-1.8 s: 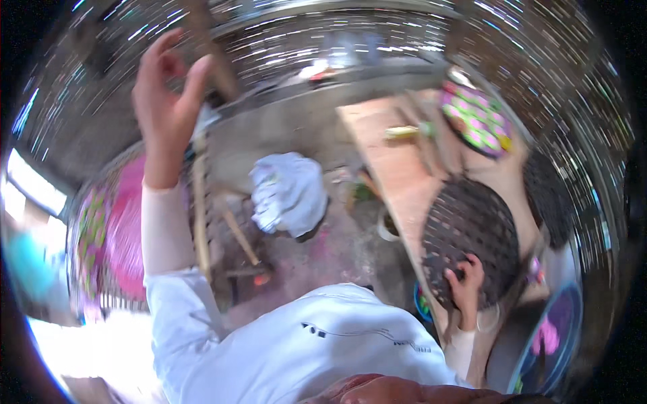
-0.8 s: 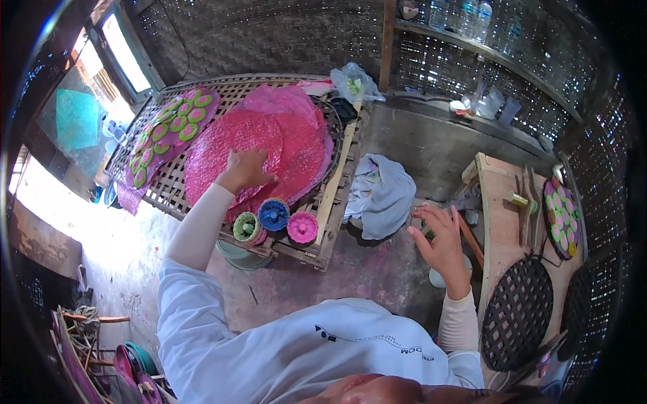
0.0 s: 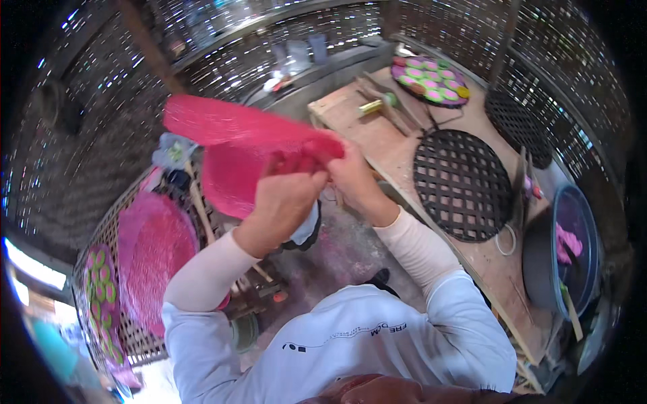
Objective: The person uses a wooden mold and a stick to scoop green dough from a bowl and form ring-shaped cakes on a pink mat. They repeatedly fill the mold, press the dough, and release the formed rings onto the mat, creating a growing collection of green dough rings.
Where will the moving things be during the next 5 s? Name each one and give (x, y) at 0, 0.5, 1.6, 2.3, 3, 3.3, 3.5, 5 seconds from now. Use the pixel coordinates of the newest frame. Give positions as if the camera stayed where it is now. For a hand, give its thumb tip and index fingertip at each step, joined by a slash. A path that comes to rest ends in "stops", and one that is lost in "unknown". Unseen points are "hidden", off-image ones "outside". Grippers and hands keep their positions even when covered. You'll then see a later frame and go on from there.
round pink mat: (248, 149) (466, 167) (462, 189) stops
white ring mold: (505, 239) (505, 239) (509, 256) (479, 209) (442, 164) stops
wooden press with brass barrel: (380, 105) (380, 105) (380, 104) (432, 114) (452, 122) (448, 130) (447, 130) (461, 138)
wooden-handled white plunger: (394, 99) (394, 99) (394, 98) (451, 118) (471, 130) (464, 139) (462, 139) (479, 145)
left hand: (310, 193)/(312, 180) (376, 125)/(369, 105) (371, 112)/(370, 112) (443, 140)/(451, 119) (440, 76)/(451, 83) (438, 85)/(442, 94) (437, 86)/(439, 95) (460, 110)/(469, 115)
right hand: (311, 144)/(306, 131) (504, 182)/(504, 179) (504, 270)/(505, 266) (470, 149)/(461, 155) (486, 152)/(468, 174) (474, 163)/(466, 188) (471, 162)/(466, 190) (483, 151)/(481, 179)

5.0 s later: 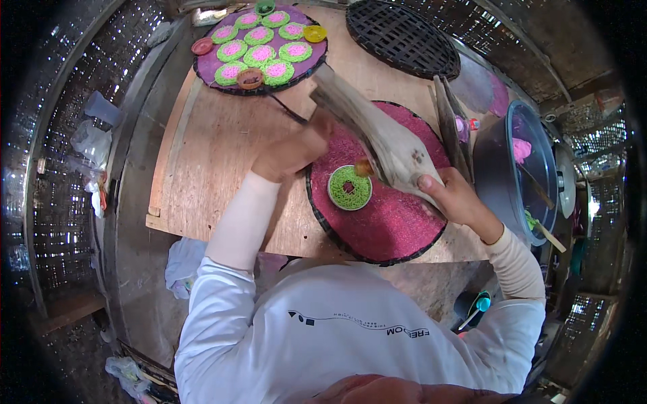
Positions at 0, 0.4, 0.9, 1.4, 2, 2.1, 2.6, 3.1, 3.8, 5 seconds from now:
white ring mold: (350, 188) (348, 186) (352, 143) (346, 149) (346, 149) (346, 149) (346, 149) (346, 149) (347, 146) hidden
wooden press with brass barrel: (366, 160) (279, 148) (242, 159) (346, 111) (343, 128) (342, 128) (361, 138) (343, 124) (381, 106) (367, 176)
wooden-handled white plunger: (396, 149) (287, 108) (242, 126) (375, 93) (360, 115) (358, 115) (375, 119) (358, 110) (405, 99) (438, 187)
left hand: (352, 126)/(357, 101) (313, 147)/(298, 118) (267, 156)/(250, 134) (372, 130)/(370, 74) (276, 45)/(280, 65) (274, 47)/(280, 68) (296, 62)/(296, 83) (258, 51)/(272, 66) (347, 133)/(349, 127) (398, 191)/(395, 167)
right hand: (418, 179)/(417, 193) (354, 203)/(362, 155) (351, 164)/(362, 108) (420, 135)/(397, 150) (387, 120)/(388, 152) (385, 120)/(387, 154) (401, 123)/(413, 154) (380, 119)/(393, 142) (427, 113)/(416, 137) (481, 97)/(468, 81)

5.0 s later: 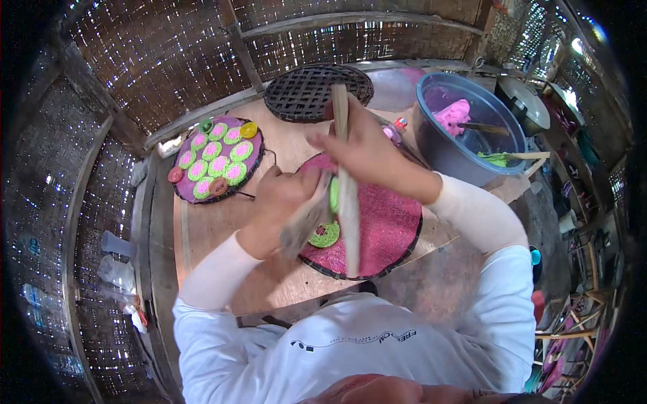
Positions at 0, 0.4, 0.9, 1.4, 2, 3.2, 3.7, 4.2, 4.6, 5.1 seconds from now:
wooden press with brass barrel: (308, 214) (303, 248) (340, 214) (403, 160) (439, 112) (417, 114) (427, 118) (421, 129) (373, 106) (385, 103)
wooden-handled white plunger: (347, 192) (374, 262) (382, 138) (392, 92) (425, 78) (402, 74) (407, 83) (392, 92) (358, 88) (362, 90)
wooden dough spatula: (523, 156) (523, 156) (523, 156) (499, 158) (511, 132) (489, 148) (503, 122) (494, 118) (494, 116) (483, 153)
lump of green dough: (492, 159) (492, 159) (492, 159) (492, 159) (492, 159) (458, 162) (475, 114) (446, 120) (383, 102) (394, 101)
left hand: (335, 212)/(327, 198) (312, 279)/(323, 252) (366, 194)/(346, 177) (390, 121)/(383, 113) (429, 92)/(418, 85) (414, 99)/(407, 90) (423, 104)/(412, 92) (423, 120)/(403, 106) (388, 109)/(374, 96) (399, 102)/(387, 98)
right hand: (326, 117)/(327, 110) (375, 276)/(376, 237) (425, 126)/(407, 133) (507, 162)/(506, 159) (493, 144)/(492, 141) (464, 161)/(462, 160) (508, 128)/(503, 132) (460, 129)/(460, 126) (492, 133)/(491, 127) (482, 163)/(477, 159)

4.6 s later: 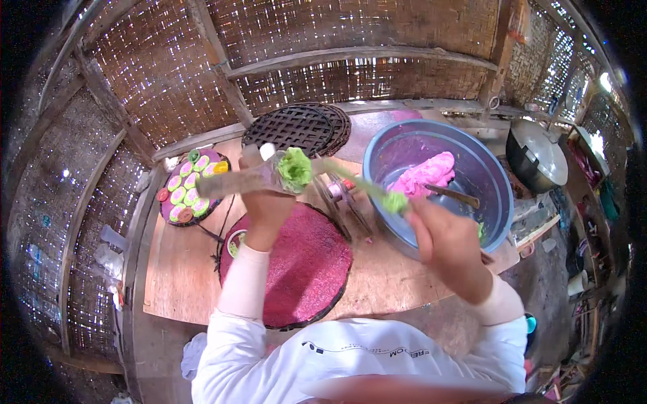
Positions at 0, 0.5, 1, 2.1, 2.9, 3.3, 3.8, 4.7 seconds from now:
wooden press with brass barrel: (283, 172) (301, 167) (252, 206) (258, 274) (213, 213) (227, 224) (218, 231) (175, 231)
wooden-handled white plunger: (267, 153) (274, 154) (332, 219) (265, 264) (222, 191) (236, 211) (225, 221) (178, 207)
wooden dough spatula: (394, 202) (375, 248) (500, 241) (447, 242) stops
lump of green dough: (294, 168) (310, 166) hidden hidden hidden hidden hidden hidden
left hand: (301, 174)/(287, 160) (317, 166)/(307, 160) (269, 208)/(261, 190) (278, 301)/(276, 276) (163, 170)/(177, 157) (190, 184)/(193, 192) (184, 193)/(187, 201) (193, 227)/(181, 213)
right hand: (414, 219)/(414, 211) (396, 254)/(393, 246) (464, 221)/(467, 225) (264, 307)/(263, 242) (262, 204)/(273, 227) (258, 218)/(279, 236) (240, 226)/(266, 247) (244, 245)/(248, 218)

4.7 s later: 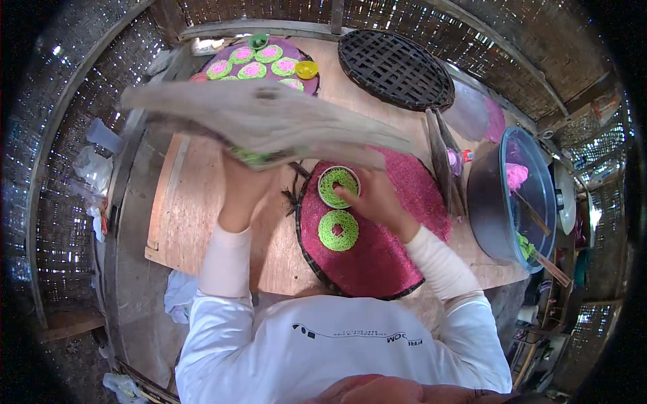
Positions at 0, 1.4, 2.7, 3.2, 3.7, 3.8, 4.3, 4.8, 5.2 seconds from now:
white ring mold: (339, 187) (371, 161) (371, 161) (371, 161) (368, 162) (368, 163) (380, 205) (390, 210) (399, 214)
wooden press with brass barrel: (253, 155) (391, 141) (369, 147) (389, 142) (287, 127) (256, 146) (246, 182) (361, 194) (397, 259)
wooden-handled white plunger: (268, 114) (419, 126) (379, 131) (411, 129) (293, 96) (254, 115) (236, 154) (410, 228) (481, 268)
left hand: (294, 155)/(271, 125) (325, 38)/(360, 44) (311, 59)/(311, 80) (337, 71)/(372, 69) (312, 118)/(302, 104) (274, 133)/(265, 121) (263, 171)/(250, 153) (426, 235)/(448, 204) (403, 276)/(427, 242)
right hand: (343, 191)/(353, 154) (439, 147)/(421, 168) (397, 151)/(412, 175) (427, 148)/(435, 176) (370, 181)/(374, 139) (369, 185)/(371, 136) (374, 221)/(398, 179) (504, 150)/(485, 133) (476, 258)/(499, 216)

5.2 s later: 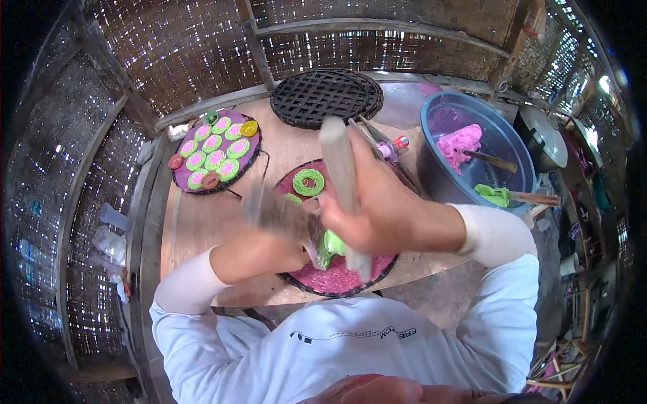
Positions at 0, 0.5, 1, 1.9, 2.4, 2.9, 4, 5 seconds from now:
wooden press with brass barrel: (303, 232) (314, 242) (323, 239) (282, 208) (291, 210) (287, 213) (289, 211) (292, 209)
wooden-handled white plunger: (344, 207) (469, 187) (457, 168) (352, 191) (360, 195) stops
left hand: (318, 247)/(325, 213) (330, 249)/(327, 222) (343, 241)/(340, 212) (289, 213)/(286, 185) (294, 216)/(297, 193) (293, 208)/(294, 188) (296, 203)/(296, 185) (293, 202)/(300, 202)
right hand: (330, 199)/(333, 159) (515, 157)/(528, 146) (504, 150)/(517, 145) (407, 191)/(403, 173) (408, 195)/(399, 178) (406, 203)/(393, 187) (417, 190)/(417, 188) (428, 214)/(418, 198)

